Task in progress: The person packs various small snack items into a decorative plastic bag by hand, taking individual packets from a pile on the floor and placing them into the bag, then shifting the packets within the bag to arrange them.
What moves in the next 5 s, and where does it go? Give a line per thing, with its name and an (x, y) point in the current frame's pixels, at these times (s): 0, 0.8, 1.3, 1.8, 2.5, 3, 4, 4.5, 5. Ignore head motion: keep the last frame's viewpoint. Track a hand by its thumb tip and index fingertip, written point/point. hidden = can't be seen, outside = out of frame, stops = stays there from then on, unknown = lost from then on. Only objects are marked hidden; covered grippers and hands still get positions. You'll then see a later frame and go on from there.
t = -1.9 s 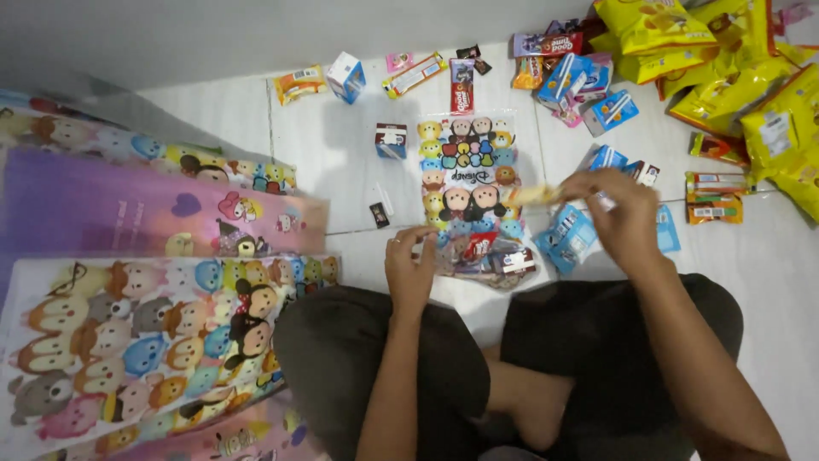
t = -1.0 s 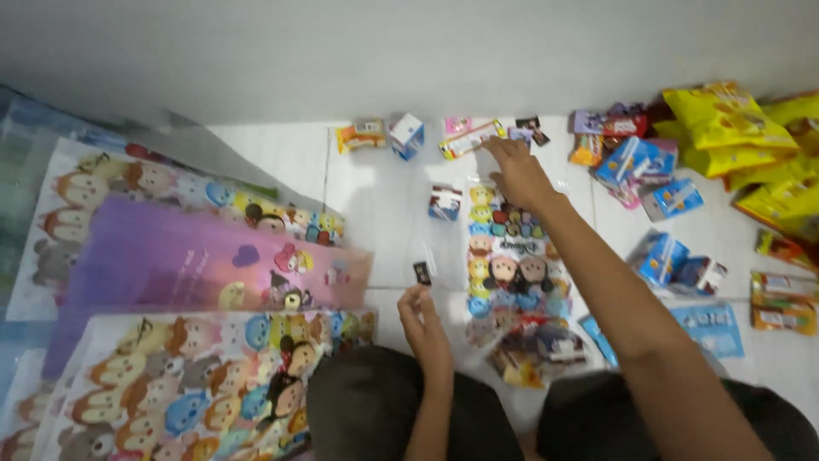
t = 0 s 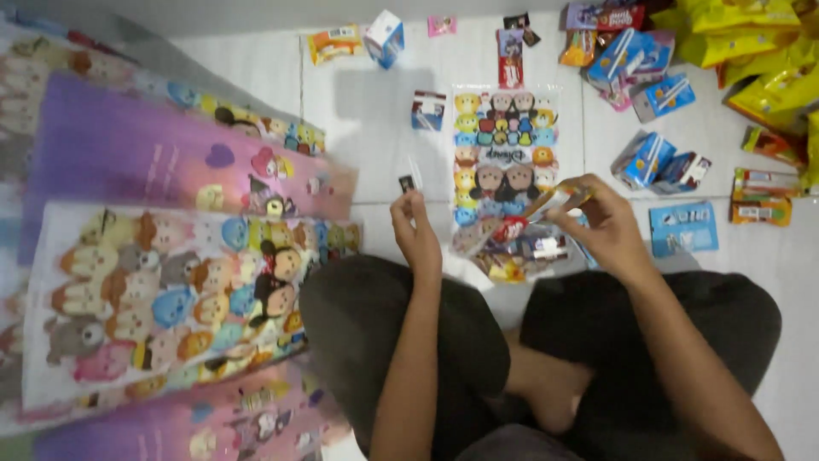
Disney Tsum Tsum plastic bag: (508, 179) (508, 179) (508, 179) (508, 179) (508, 179) (508, 179) (516, 184) (519, 192) (521, 199)
long yellow and white snack bar: (550, 205) (493, 237) (493, 237) (493, 237) (493, 237) (493, 237) (493, 237) (493, 237) hidden
small dark brown candy: (530, 37) (530, 37) (530, 37) (530, 37) (551, 78) hidden hidden hidden hidden
left hand: (415, 194)/(413, 193) (415, 208)/(417, 205) (421, 200)/(420, 201) (432, 200)/(435, 197) (436, 201)/(437, 199) (431, 199)/(432, 199) (460, 253)/(472, 236) (479, 262)/(478, 262) (467, 250)/(460, 251)
right hand: (547, 214)/(561, 202) (543, 214)/(534, 195) (596, 135)/(605, 105) (568, 85)/(554, 65) (554, 91)/(552, 78) (580, 104)/(584, 90) (582, 255)/(576, 236) (558, 251)/(556, 246) (585, 246)/(587, 246)

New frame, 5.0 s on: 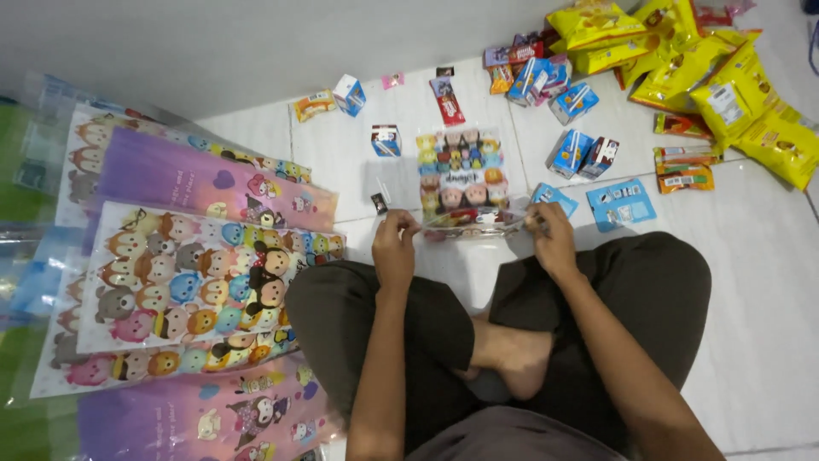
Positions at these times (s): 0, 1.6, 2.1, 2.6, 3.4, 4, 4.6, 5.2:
Disney Tsum Tsum plastic bag: (462, 186) (465, 209) (496, 147) (490, 149) (471, 169) (472, 169) (503, 185) (503, 195)
left hand: (418, 227)/(411, 226) (448, 219)/(438, 212) (456, 238)/(451, 205) (467, 233)/(461, 222) (470, 255)/(467, 225) (456, 232)/(447, 216) (457, 191)/(446, 176) (454, 149)/(462, 151)
right hand: (525, 217)/(526, 217) (481, 235)/(485, 212) (497, 233)/(501, 222) (479, 242)/(491, 233) (489, 235)/(501, 231) (484, 244)/(489, 222) (532, 188)/(543, 165) (589, 148)/(575, 147)

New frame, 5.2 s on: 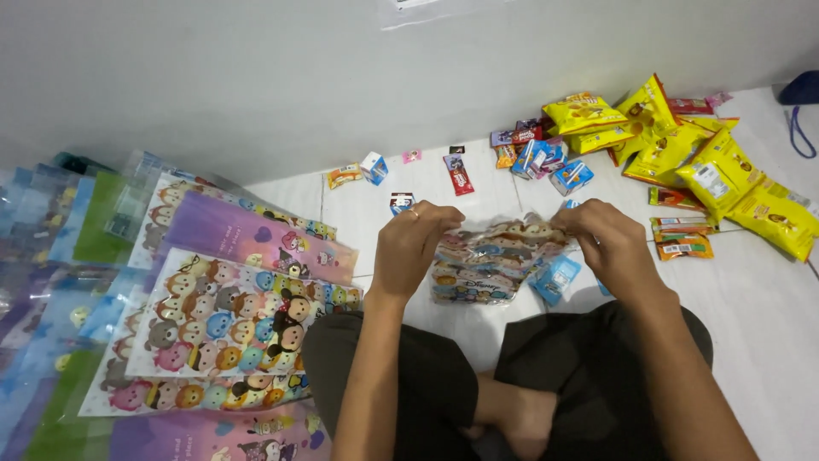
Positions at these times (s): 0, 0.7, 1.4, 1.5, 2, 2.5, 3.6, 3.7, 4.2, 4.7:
Disney Tsum Tsum plastic bag: (493, 256) (505, 261) (499, 270) (500, 261) (513, 251) (513, 252) (476, 258) (479, 262) (488, 235) (481, 234)
yellow Chiki Balls bag: (584, 113) (584, 113) (584, 113) (584, 113) (584, 113) (582, 122) (493, 219) (489, 225) hidden hidden
left hand: (450, 217)/(456, 219) (498, 237)/(495, 237) (489, 233)/(494, 221) (486, 221)/(489, 213) (465, 263)/(471, 233) (470, 250)/(474, 235) (437, 217)/(459, 202) (437, 219)/(459, 202) (450, 258)/(421, 185) (425, 254)/(421, 249)
right hand: (565, 219)/(552, 218) (540, 233)/(534, 217) (550, 270)/(548, 269) (550, 280)/(547, 280) (593, 153)/(592, 145) (573, 116)/(589, 134) (531, 226)/(507, 193) (526, 227)/(504, 196) (545, 273)/(552, 216) (521, 254)/(530, 252)

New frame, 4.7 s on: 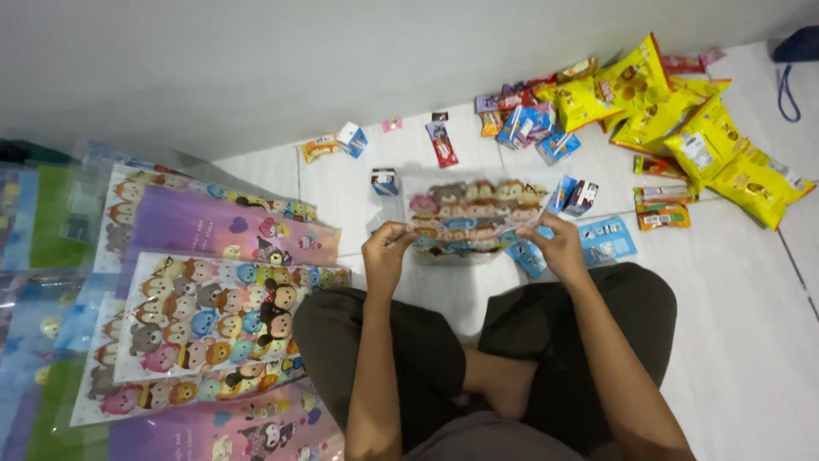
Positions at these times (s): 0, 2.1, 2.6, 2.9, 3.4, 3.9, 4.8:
yellow Chiki Balls bag: (585, 101) (585, 101) (585, 101) (585, 101) (507, 137) (460, 123) (460, 123)
yellow Chiki Balls bag: (633, 74) (633, 74) (633, 74) (633, 74) (549, 174) (488, 233) (488, 233)
yellow Chiki Balls bag: (704, 141) (704, 141) (704, 141) (704, 141) (671, 190) (564, 143) (564, 143)
yellow Chiki Balls bag: (760, 186) (760, 186) (760, 186) (760, 186) (760, 186) (764, 179) (621, 130)
yellow Chiki Balls bag: (697, 90) (697, 90) (697, 90) (700, 89) (620, 150) (532, 91) (532, 91)
brown and white milk carton: (582, 196) (582, 196) (582, 196) (582, 196) (582, 196) (582, 196) (534, 191)
blue milk carton with straw: (517, 127) (517, 127) (517, 127) (517, 127) (484, 117) hidden hidden
right hand: (515, 233)/(524, 231) (654, 185)/(661, 179) (703, 88)/(719, 80) (642, 53)/(670, 44) (553, 137)/(561, 117) (718, 135)/(754, 136) (615, 220)/(634, 211)

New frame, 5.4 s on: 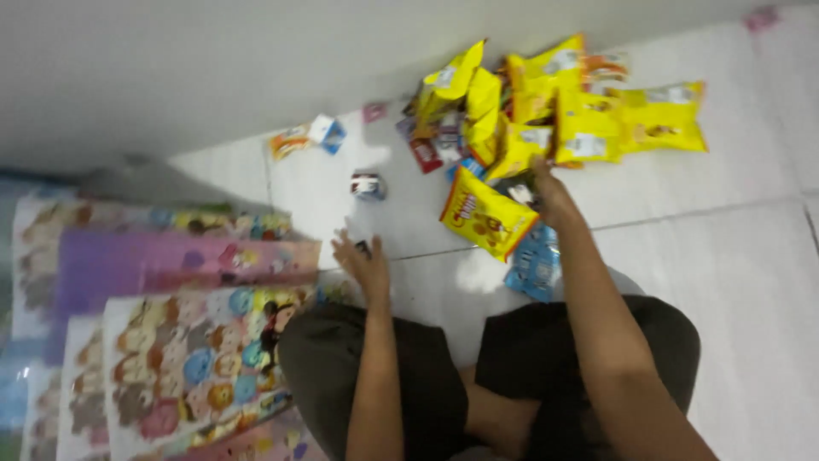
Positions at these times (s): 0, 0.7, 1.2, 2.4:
yellow Chiki Balls bag: (486, 214) (460, 196) (452, 175) (448, 413)
orange and yellow wafer packet: (290, 141) (290, 141) (375, 118) (297, 355)
blue and white milk carton: (326, 133) (326, 133) (409, 132) (357, 369)
brown and white milk carton: (367, 187) (367, 187) (421, 191) (382, 407)
small black candy packet: (362, 247) (407, 211) stops
light blue snack pouch: (537, 262) (492, 176) (471, 133) (573, 430)
brown and white milk carton: (518, 192) (514, 150) stops
left hand: (376, 236)/(339, 228) (319, 160)/(294, 160) (404, 131)/(393, 113) outside
right hand: (527, 143)/(525, 167) (467, 212)/(511, 176) (469, 194)/(507, 154) (484, 335)/(488, 326)

